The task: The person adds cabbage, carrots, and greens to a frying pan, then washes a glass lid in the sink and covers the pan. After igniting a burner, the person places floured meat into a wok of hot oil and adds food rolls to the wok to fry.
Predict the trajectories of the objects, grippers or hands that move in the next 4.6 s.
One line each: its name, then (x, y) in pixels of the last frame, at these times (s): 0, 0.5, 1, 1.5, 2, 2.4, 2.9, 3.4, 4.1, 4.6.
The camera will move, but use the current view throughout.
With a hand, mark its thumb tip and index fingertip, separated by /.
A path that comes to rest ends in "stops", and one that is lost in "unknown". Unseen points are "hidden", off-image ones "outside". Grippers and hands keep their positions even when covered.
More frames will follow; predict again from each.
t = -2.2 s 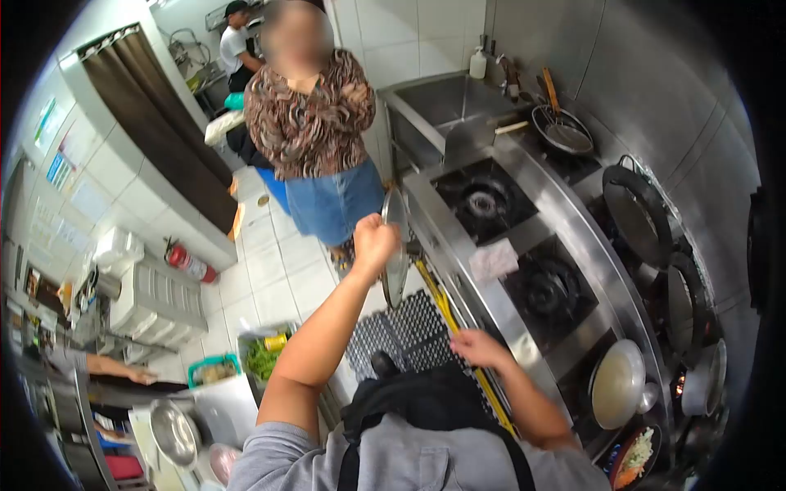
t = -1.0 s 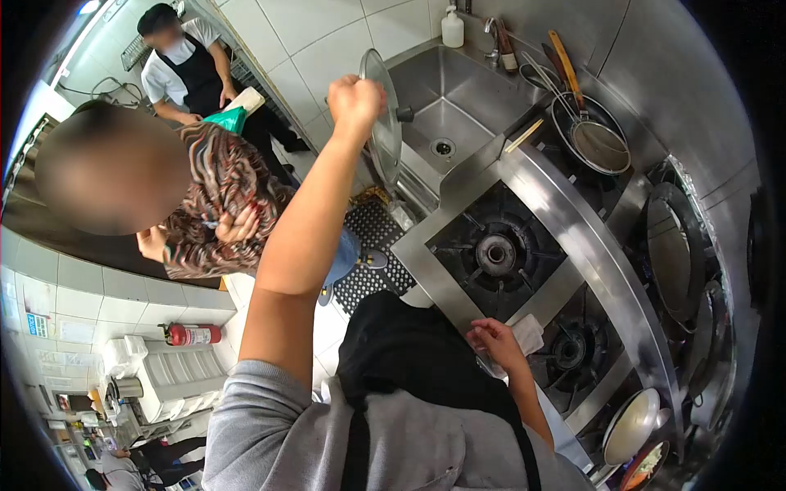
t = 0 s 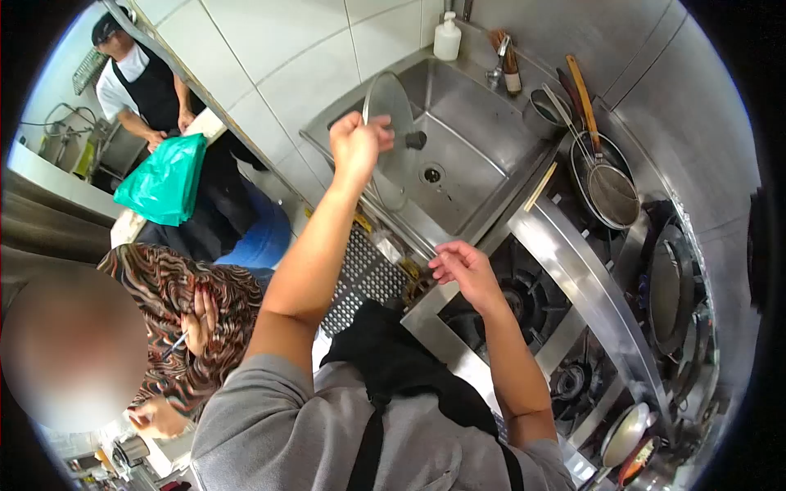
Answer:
glass lid with black knob: (389, 139) (428, 124) (429, 117) (431, 132) (431, 127) (405, 92) (406, 96) (491, 116) (470, 99) (467, 103)
green scouring pad: hidden hidden (546, 111) (546, 111) (546, 111) (546, 111) (546, 111) (540, 104) (547, 99) (520, 94)
left hand: (374, 128)/(380, 129) (384, 115)/(393, 105) (396, 102)/(409, 97) (402, 110)/(409, 115) (402, 118)/(422, 110) (375, 81)/(392, 82) (379, 90)/(394, 94) (500, 94)/(497, 108) (447, 84)/(455, 80) (441, 100)/(464, 86)
right hand: (443, 254)/(436, 251) (456, 152)/(460, 151) (450, 126)/(450, 140) (445, 143)/(457, 145) (444, 142)/(458, 138) (462, 83)/(468, 94) (489, 65)/(483, 73) (544, 101)/(549, 91) (541, 97)/(550, 94) (486, 94)/(499, 102)

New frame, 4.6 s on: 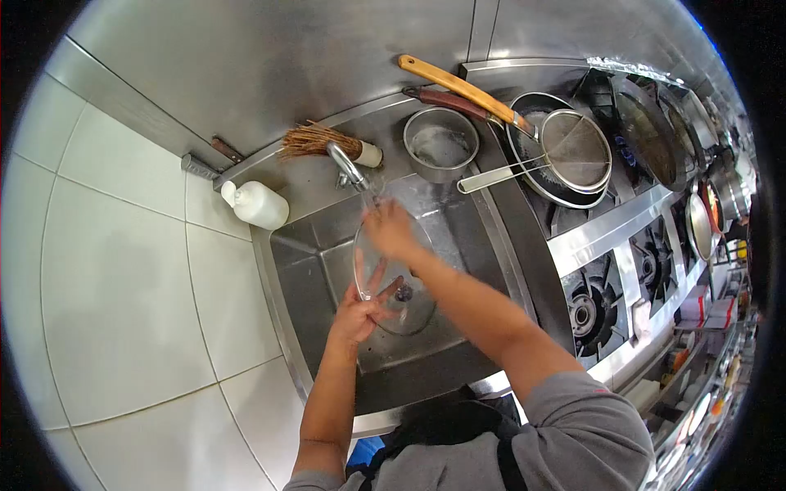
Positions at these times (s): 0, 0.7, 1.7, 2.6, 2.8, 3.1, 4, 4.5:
glass lid with black knob: (395, 273) (402, 278) (388, 262) (376, 271) (394, 268) (374, 274) (387, 279) (368, 279)
green scouring pad: (397, 168) (363, 220) hidden (405, 269) (366, 236) (398, 240) (352, 269) (365, 302)
left hand: (382, 311)/(362, 254) (378, 287)/(373, 265) (336, 292)/(336, 268) (359, 315)/(337, 277) (369, 314)/(348, 270) (363, 321)/(331, 284) (369, 325)/(341, 280) (349, 326)/(315, 289)
right hand: (371, 212)/(385, 196) (371, 224)/(373, 202) (440, 238)/(439, 244) (418, 273)/(388, 259) (372, 258)/(372, 228) (399, 270)/(394, 238) (373, 288)/(367, 256) (385, 316)/(367, 292)

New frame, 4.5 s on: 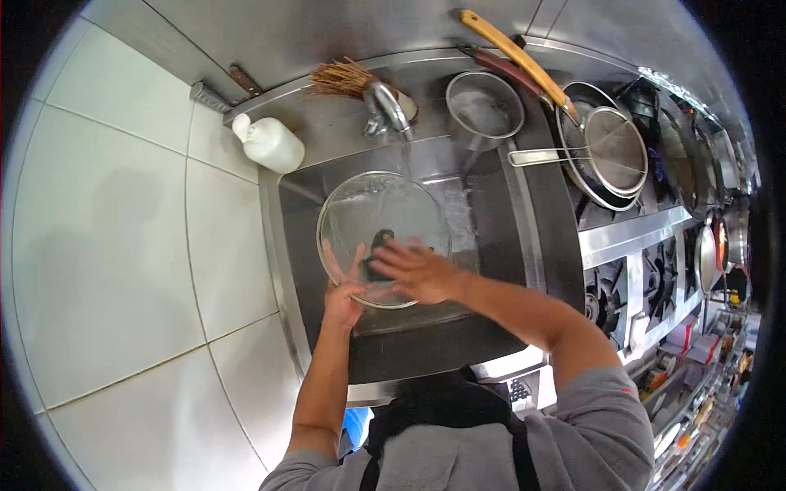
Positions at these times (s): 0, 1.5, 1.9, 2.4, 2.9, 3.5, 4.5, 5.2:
glass lid with black knob: (384, 239) (416, 234) (390, 237) (404, 246) (407, 268) (433, 208) (417, 228) (393, 217)
green scouring pad: (376, 264) (449, 255) hidden hidden hidden (463, 98) (479, 115) (479, 115)
left hand: (358, 289)/(324, 244) (376, 227)/(381, 206) (378, 260)/(387, 236) (377, 285)/(387, 248) (385, 270)/(398, 240) (368, 198)/(387, 196) (366, 230)/(379, 203) (353, 267)/(342, 223)
right hand: (398, 283)/(382, 254) (454, 268)/(451, 255) (373, 219)/(375, 203) (408, 161)/(415, 184) (372, 210)/(399, 214) (461, 96)/(470, 87) (444, 291)/(418, 268) (442, 212)/(436, 201)

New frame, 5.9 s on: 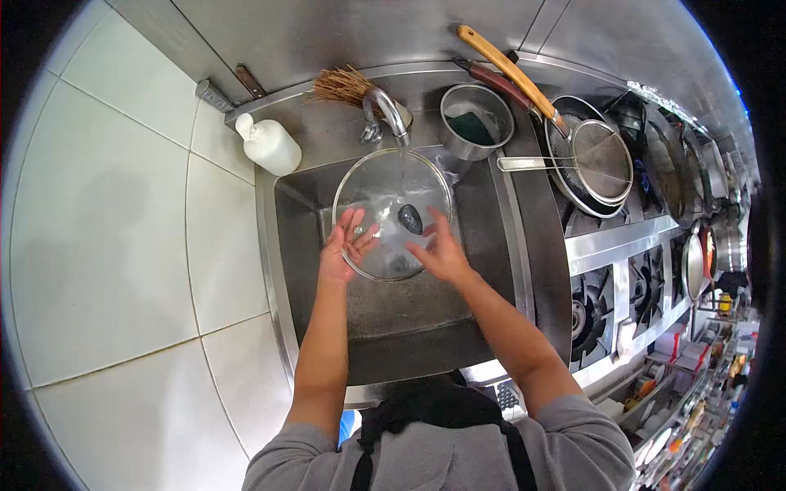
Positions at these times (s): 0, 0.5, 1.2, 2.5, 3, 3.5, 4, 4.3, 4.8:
glass lid with black knob: (393, 215) (421, 219) (410, 292) (611, 449) (642, 429) (679, 396) (725, 298) (716, 259) (711, 254)
chrome faucet handle: (371, 134) (370, 135) (416, 172) hidden hidden hidden hidden hidden hidden
left hand: (337, 227)/(352, 210) (368, 152)/(349, 126) (362, 315)/(367, 305) (631, 423)/(619, 432) (659, 416)/(653, 415) (610, 356)/(605, 348) (625, 347)/(621, 350) (641, 349)/(638, 349) (651, 389)/(648, 390)
right hand: (415, 245)/(426, 212) (424, 230)/(440, 222) (424, 310)/(441, 290) (608, 462)/(611, 462) (645, 435)/(640, 440) (684, 400)/(684, 404) (730, 298)/(732, 295) (721, 257)/(722, 250) (715, 253)/(715, 244)

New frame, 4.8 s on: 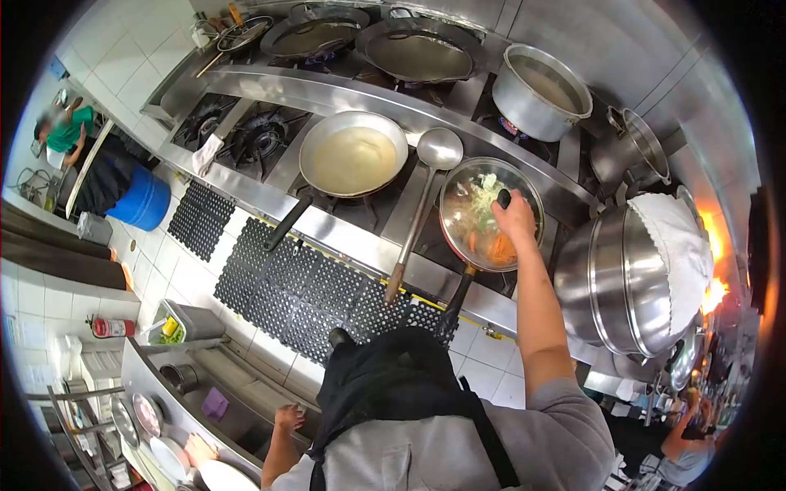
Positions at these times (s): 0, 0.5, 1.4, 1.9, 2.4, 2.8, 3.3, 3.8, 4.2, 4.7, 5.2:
green utility lighter: hidden hidden hidden hidden hidden (186, 384) (377, 268) (366, 215) (363, 216) (369, 244) (373, 297)
left hand: (296, 403)/(297, 406) (294, 383)/(297, 385) (314, 407)/(317, 408) (211, 476)/(205, 471) unknown
right hand: (495, 203)/(511, 196) (496, 204)/(512, 197) (388, 361)/(363, 332) (283, 396)/(266, 379) (234, 402)/(221, 391) (240, 389)/(205, 350) (376, 293)/(372, 270) (352, 219)/(367, 218) (351, 223)/(363, 221) (358, 258)/(369, 249) (362, 313)/(374, 306)

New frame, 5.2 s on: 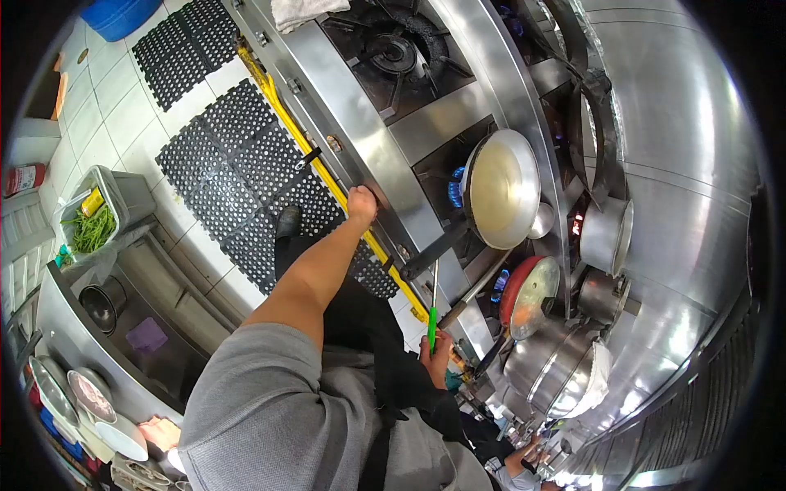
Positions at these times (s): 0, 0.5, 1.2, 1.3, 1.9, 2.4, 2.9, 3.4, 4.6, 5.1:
green utility lighter: (432, 322) (428, 320) outside outside outside outside hidden hidden hidden hidden
steel bowl of floured meat: (91, 394) (91, 394) (91, 394) (91, 394) (93, 394) (117, 390) (207, 247) (409, 10) outside outside
left hand: (360, 184)/(368, 197) (352, 180)/(365, 195) outside outside outside outside (204, 286)/(199, 223) (353, 8)/(378, 1) outside outside
right hand: (425, 338)/(435, 334) (424, 341)/(434, 334) (322, 422)/(301, 414) (309, 426)/(291, 419) (121, 399)/(99, 389) (150, 390)/(143, 386) (247, 265)/(221, 203) (444, 3)/outside outside outside

